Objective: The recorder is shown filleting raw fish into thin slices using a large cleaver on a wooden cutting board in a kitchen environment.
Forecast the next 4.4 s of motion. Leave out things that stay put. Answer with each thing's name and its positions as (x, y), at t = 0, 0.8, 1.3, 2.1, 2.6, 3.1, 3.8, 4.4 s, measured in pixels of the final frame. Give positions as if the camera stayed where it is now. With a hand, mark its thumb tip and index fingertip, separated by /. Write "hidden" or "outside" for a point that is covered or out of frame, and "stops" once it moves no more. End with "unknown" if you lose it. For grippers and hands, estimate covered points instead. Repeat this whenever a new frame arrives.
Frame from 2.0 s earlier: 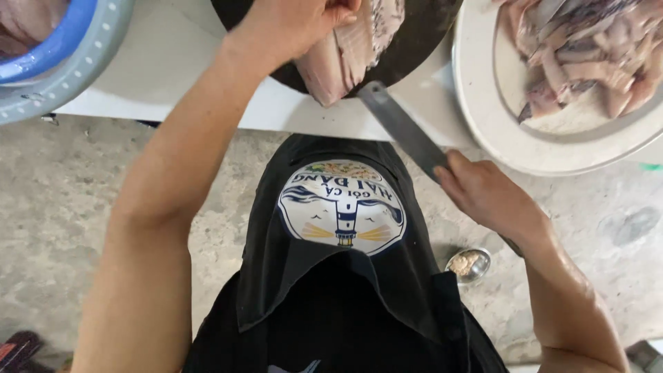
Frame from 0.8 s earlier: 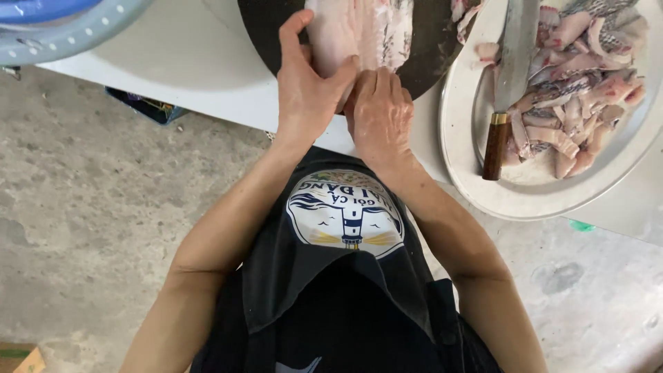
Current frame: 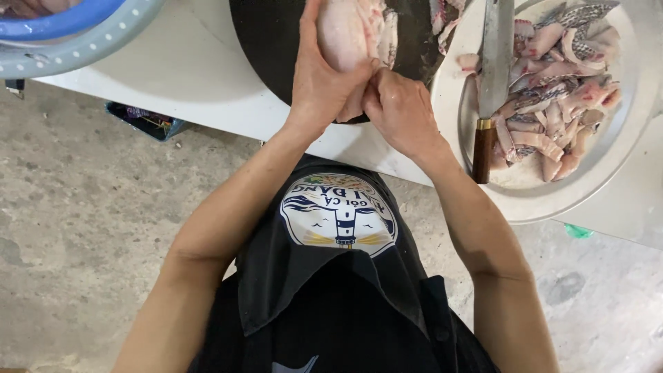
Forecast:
pale pink fish fillet: (354, 44) (355, 46) (357, 46) (363, 57) (347, 74) (335, 69) (349, 46) (351, 59)
left hand: (367, 65)/outside (358, 60)/(321, 5) (368, 64)/(328, 7) (364, 43)/(340, 5) (309, 2)/(357, 8) (340, 68)/(334, 50) (350, 49)/(347, 30) (336, 30)/(336, 27)
right hand: (370, 87)/(379, 86) (373, 93)/(379, 90) (365, 92)/(379, 94) (398, 69)/(393, 65) (349, 71)/(363, 62) (352, 70)/(338, 29) (361, 35)/(365, 39) (362, 48)/(368, 53)

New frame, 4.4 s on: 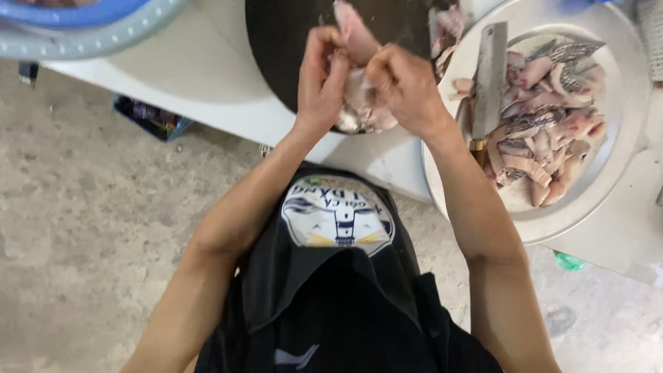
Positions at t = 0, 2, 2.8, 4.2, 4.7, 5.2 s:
cleaver with wooden handle: (486, 104) (441, 116) (422, 48) (406, 10) (404, 22) (379, 25)
pale pink fish fillet: (358, 78) (387, 67) (369, 1) (362, 3) (361, 2) outside
left hand: (345, 52)/(346, 49) outside (382, 44)/(387, 6) (379, 47)/(388, 15) (372, 43)/(390, 25) (367, 46)/(382, 21)
right hand: (369, 69)/(375, 73) (421, 176)/(423, 170) (443, 95)/(452, 99) (438, 61)/(443, 58) (430, 109)/(436, 103) (403, 81)/(411, 72)

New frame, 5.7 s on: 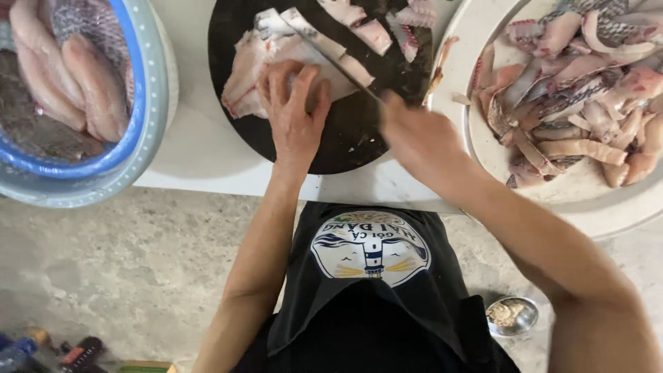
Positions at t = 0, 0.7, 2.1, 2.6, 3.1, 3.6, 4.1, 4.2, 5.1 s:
cleaver with wooden handle: (347, 75) (353, 58) (379, 111) (341, 72) (329, 84) (307, 58) (317, 54) (320, 46) (304, 75)
pale pink fish fillet: (290, 64) (297, 64) (284, 64) (287, 73) (283, 70) (275, 70) (275, 70) (277, 68) (272, 71)
left hand: (322, 85)/(316, 70) (320, 97)/(313, 79) (317, 90)/(313, 70) (302, 99)/(297, 80) (298, 95)/(295, 79) (299, 86)/(292, 72) (298, 89)/(292, 76) (300, 89)/(290, 74) (291, 87)/(282, 70)
right hand: (392, 120)/(394, 103) (401, 101)/(406, 87) (422, 152)/(424, 147) (378, 112)/(388, 109) (381, 128)/(381, 121) (346, 101)/(345, 83) (371, 86)/(372, 69) (371, 89)/(371, 70) (349, 114)/(350, 103)

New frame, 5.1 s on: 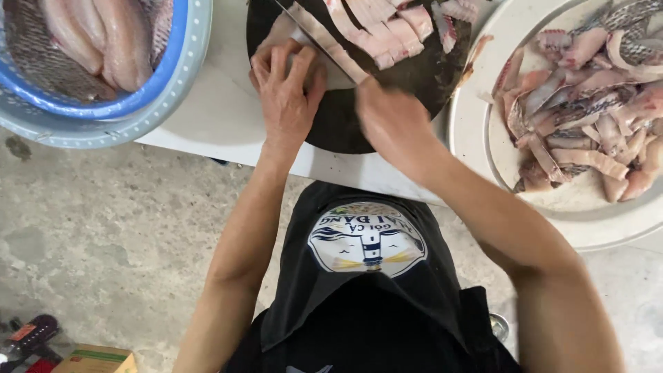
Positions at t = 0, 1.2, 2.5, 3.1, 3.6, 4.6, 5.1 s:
cleaver with wooden handle: (331, 59) (314, 61) (322, 91) (362, 120) (494, 165) (538, 201) (608, 234)
pale pink fish fillet: (302, 50) (298, 51) (279, 62) (292, 65) (393, 43) (413, 44) hidden
left hand: (318, 70)/(314, 49) (304, 75)/(302, 56) (277, 75)/(271, 63) (268, 77)/(271, 50) (351, 70)/(384, 49) (396, 49)/(441, 4) (560, 77)/(546, 49)
right hand: (370, 104)/(373, 93) (354, 103)/(358, 89) (367, 128)/(370, 128) (404, 166)/(408, 152) (492, 200)/(502, 209) (516, 230)/(514, 241) (567, 255)/(563, 259)

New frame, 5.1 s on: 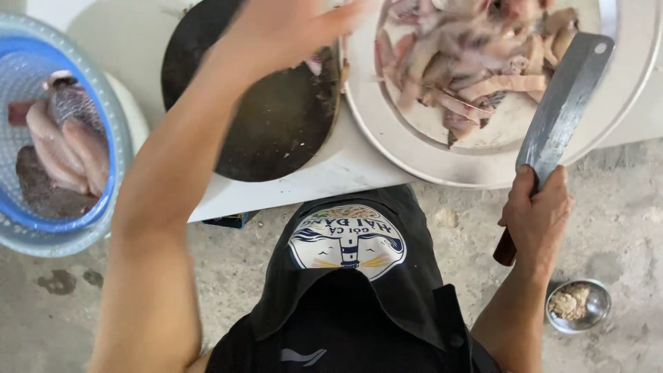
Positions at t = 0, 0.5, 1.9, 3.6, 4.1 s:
cleaver with wooden handle: (554, 130) (546, 99) (520, 69) (383, 99) (349, 112)
pink fish fillet with dark skin patch: (88, 153) (88, 153) hidden (158, 77) (229, 103)
left hand: (358, 29)/(346, 13) (255, 111)/(245, 57) (101, 139)/(57, 125) (174, 97)/(153, 67) (250, 154)/(233, 137)
right hand: (523, 169)/(527, 176) (515, 142)/(522, 156) (502, 124)/(516, 135) (394, 136)/(414, 140) (367, 144)/(383, 139)

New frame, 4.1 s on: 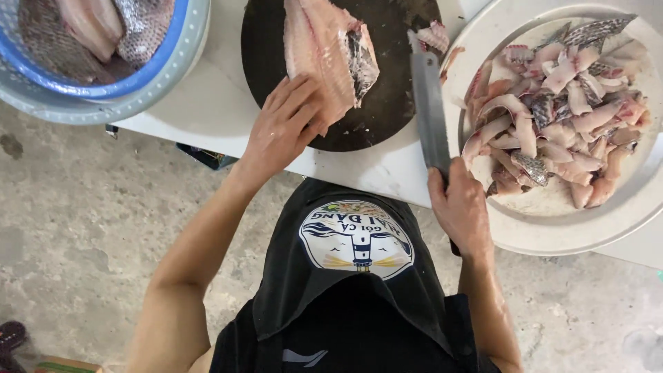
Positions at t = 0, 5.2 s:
cleaver with wooden handle: (433, 135) (414, 102)
left hand: (320, 121)/(317, 96) (325, 44)/(321, 30)
right hand: (435, 171)/(449, 174) (405, 141)/(417, 146)

